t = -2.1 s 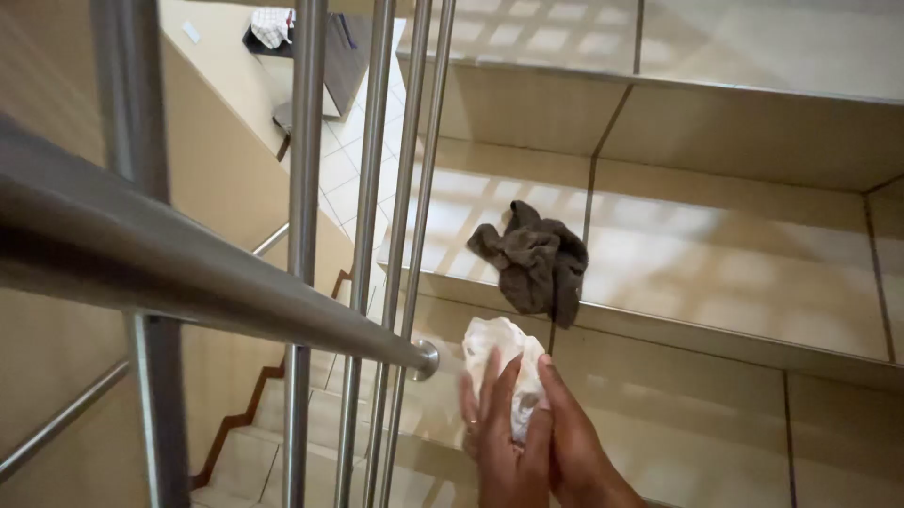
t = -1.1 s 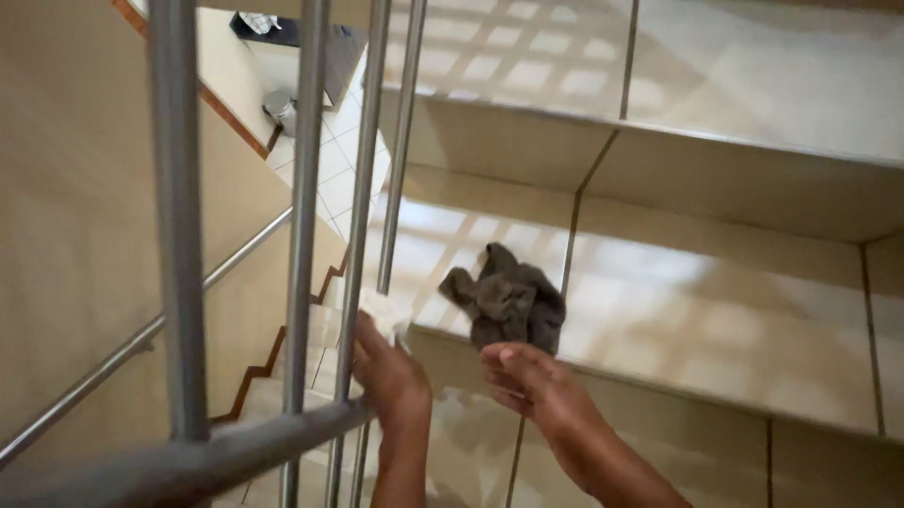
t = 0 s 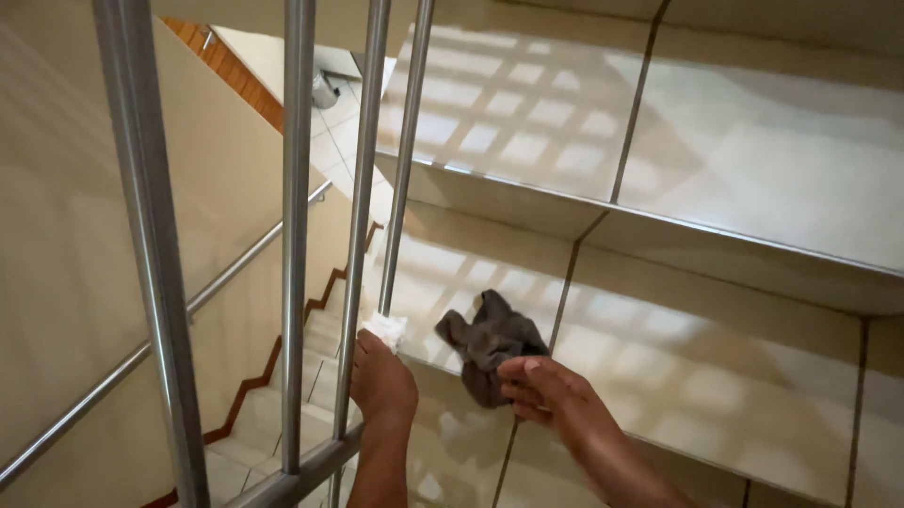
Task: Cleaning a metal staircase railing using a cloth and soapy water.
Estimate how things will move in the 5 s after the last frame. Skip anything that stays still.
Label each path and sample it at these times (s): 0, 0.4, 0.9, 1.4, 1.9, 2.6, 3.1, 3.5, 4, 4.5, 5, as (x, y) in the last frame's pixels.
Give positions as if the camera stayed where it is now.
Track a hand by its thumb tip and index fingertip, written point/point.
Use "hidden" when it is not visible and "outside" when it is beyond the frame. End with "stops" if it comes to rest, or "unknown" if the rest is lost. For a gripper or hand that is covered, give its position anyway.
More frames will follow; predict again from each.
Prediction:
white cleaning cloth: (384, 330) (404, 231) (394, 346) (390, 348) (427, 152) (444, 125) (453, 104) (463, 26) outside outside outside
left hand: (387, 358)/(364, 332) (408, 261)/(377, 236) (393, 372)/(369, 346) (412, 374)/(362, 354) (406, 155)/(420, 167) (432, 137)/(418, 123) (442, 152)/(434, 94) (462, 105)/(454, 21) outside outside outside
right hand: (537, 358)/(503, 373) (535, 351)/(504, 365) (503, 392)/(479, 405) (496, 397)/(471, 408) (543, 334)/(511, 349) (551, 243)/(525, 255) (554, 205)/(577, 149) (556, 232)/(572, 149) (562, 216)/(573, 135) (557, 209)/(569, 134) (555, 207)/(568, 130)

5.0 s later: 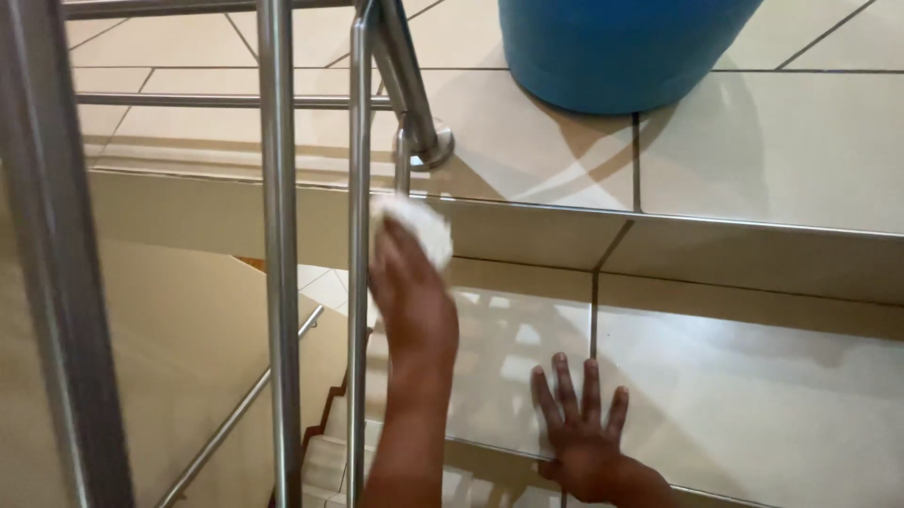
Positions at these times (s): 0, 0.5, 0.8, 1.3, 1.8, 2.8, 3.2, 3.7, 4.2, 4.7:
white cleaning cloth: (418, 229) (411, 322) (379, 194) (350, 95) (361, 293) (352, 392) outside outside outside outside
left hand: (411, 262)/(384, 213) (420, 406)/(396, 324) (380, 280)/(379, 181) (373, 139)/(304, 86) (355, 326)/(326, 290) (348, 419)/(313, 393) outside outside outside outside
right hand: (538, 475)/(540, 374) (532, 480)/(534, 375) (530, 481)/(527, 378) (530, 478)/(523, 381) (527, 480)/(530, 382) (525, 461)/(519, 370) (516, 495)/(503, 398) outside outside outside

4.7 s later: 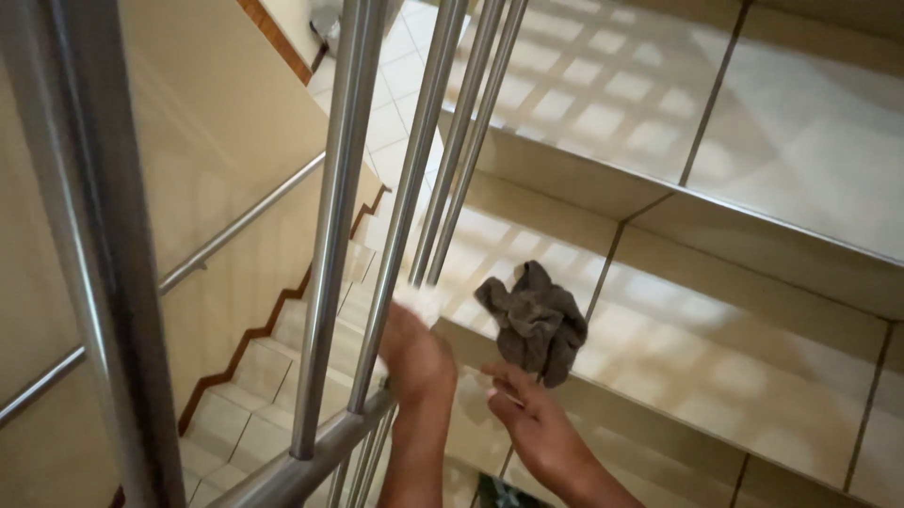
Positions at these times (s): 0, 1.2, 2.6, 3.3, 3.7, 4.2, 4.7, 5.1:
white cleaning cloth: (415, 303) (475, 263) (419, 299) (397, 323) (386, 329) (457, 112) (403, 293) (439, 57)
left hand: (408, 312)/(402, 306) (468, 313)/(461, 245) (430, 319)/(387, 297) (403, 343)/(371, 319) (391, 360)/(368, 345) (460, 176)/(416, 114) (404, 316)/(392, 298) (416, 76)/(419, 81)
right hand: (493, 394)/(487, 372) (552, 351)/(538, 330) (508, 375)/(496, 361) (474, 378)/(467, 363) (482, 404)/(474, 388) (539, 384)/(504, 385) (524, 321)/(479, 342) (505, 283)/(449, 309)

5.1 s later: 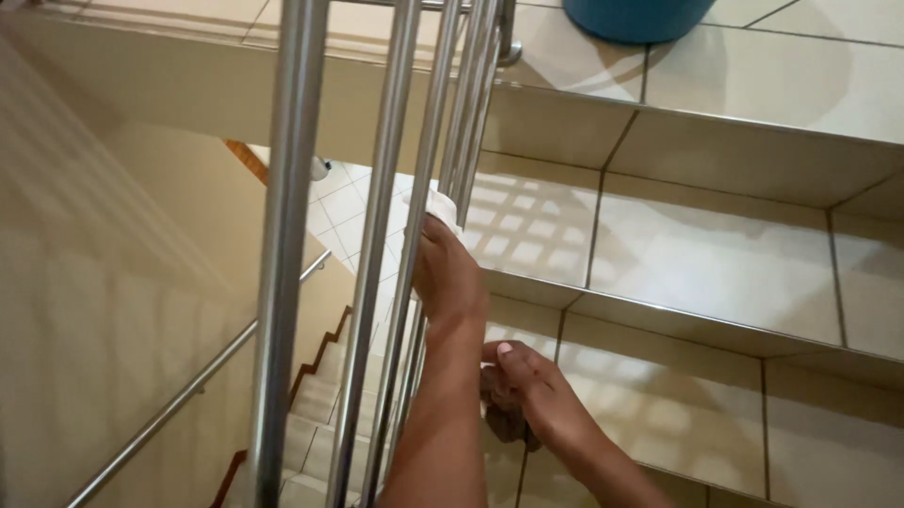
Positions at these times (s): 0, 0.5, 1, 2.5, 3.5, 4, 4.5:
white cleaning cloth: (439, 209) (454, 73) outside outside (415, 243) (367, 191) (350, 83)
left hand: (428, 223)/(427, 221) (456, 114)/(432, 68) outside outside (414, 255)/(401, 246) (390, 243)/(353, 197) (358, 109)/(326, 82)
right hand: (503, 344)/(469, 366) (549, 261)/(518, 273) (599, 103)/(563, 134) (584, 34)/(549, 79) (506, 206)/(485, 238) (488, 189)/(468, 223) (493, 187)/(472, 225)

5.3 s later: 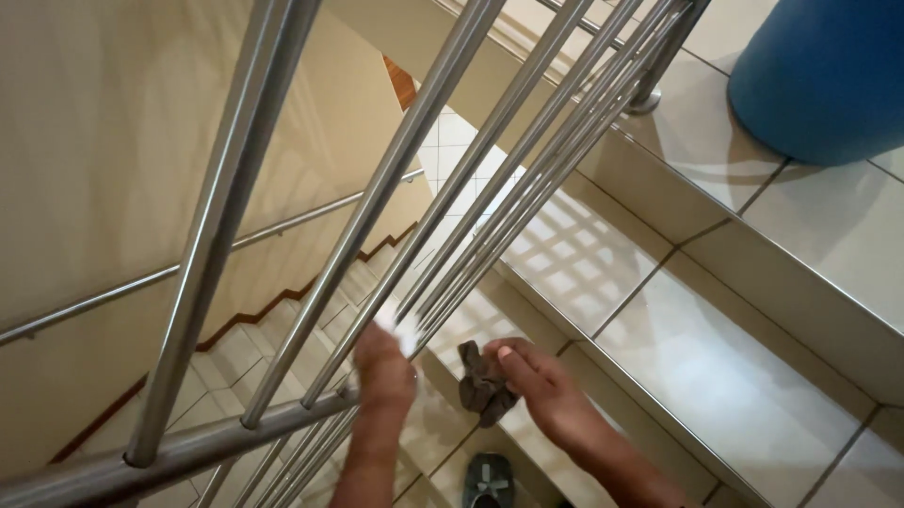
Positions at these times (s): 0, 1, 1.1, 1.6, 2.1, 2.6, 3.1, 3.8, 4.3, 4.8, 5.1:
white cleaning cloth: (400, 330) (385, 347) (398, 322) (606, 95) outside outside (608, 127) (509, 275) (517, 139) (349, 357) (431, 230)
left hand: (394, 344)/(381, 324) (377, 373)/(364, 349) (398, 357)/(386, 328) (595, 120)/(591, 91) outside outside (606, 137)/(586, 124) (502, 321)/(489, 266) (505, 205)/(505, 143) (359, 371)/(332, 360) (432, 250)/(412, 224)
right hand: (507, 353)/(487, 356) (494, 358)/(475, 366) (502, 348)/(482, 353) (665, 262)/(615, 268) (851, 168)/(756, 191) (830, 169)/(748, 185) (715, 223)/(655, 233) (579, 311)/(548, 308) (584, 299)/(550, 297) (496, 329)/(467, 336) (470, 343)/(444, 344)

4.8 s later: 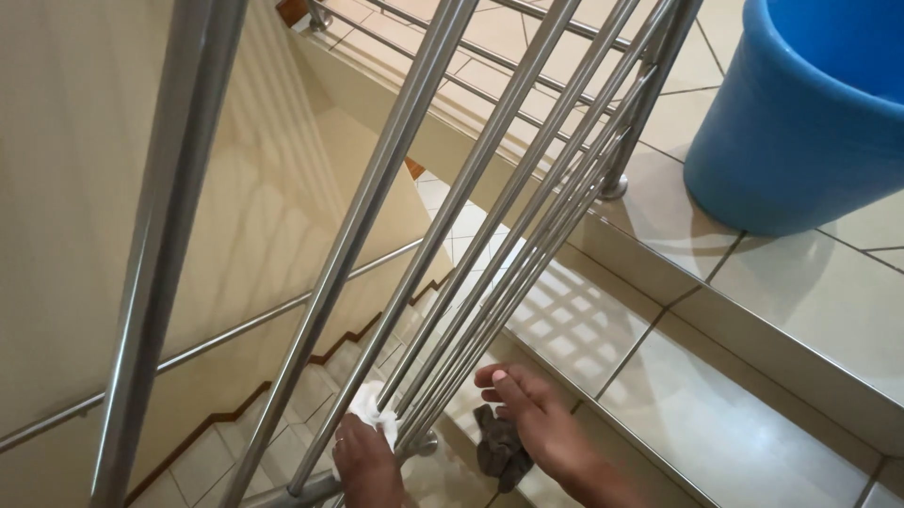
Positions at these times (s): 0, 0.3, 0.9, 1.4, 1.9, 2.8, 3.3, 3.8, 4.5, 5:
white cleaning cloth: (373, 409) (444, 296) (359, 426) (417, 311) (388, 354) (646, 28) outside (608, 83) (463, 313) (447, 285)
left hand: (382, 422)/(358, 413) (446, 312)/(429, 292) (367, 440)/(347, 428) (420, 345)/(391, 306) (385, 364)/(370, 346) (636, 52)/(616, 21) outside (623, 89)/(595, 84) (469, 359)/(452, 317) (438, 346)/(432, 292)
right hand: (502, 375)/(478, 382) (482, 388)/(459, 391) (468, 413)/(451, 423) (473, 388)/(452, 397) (482, 378)/(461, 388) (663, 238)/(612, 250) (714, 223)/(660, 237) (620, 254)/(581, 263) (536, 313)/(509, 326) (498, 312)/(469, 320)

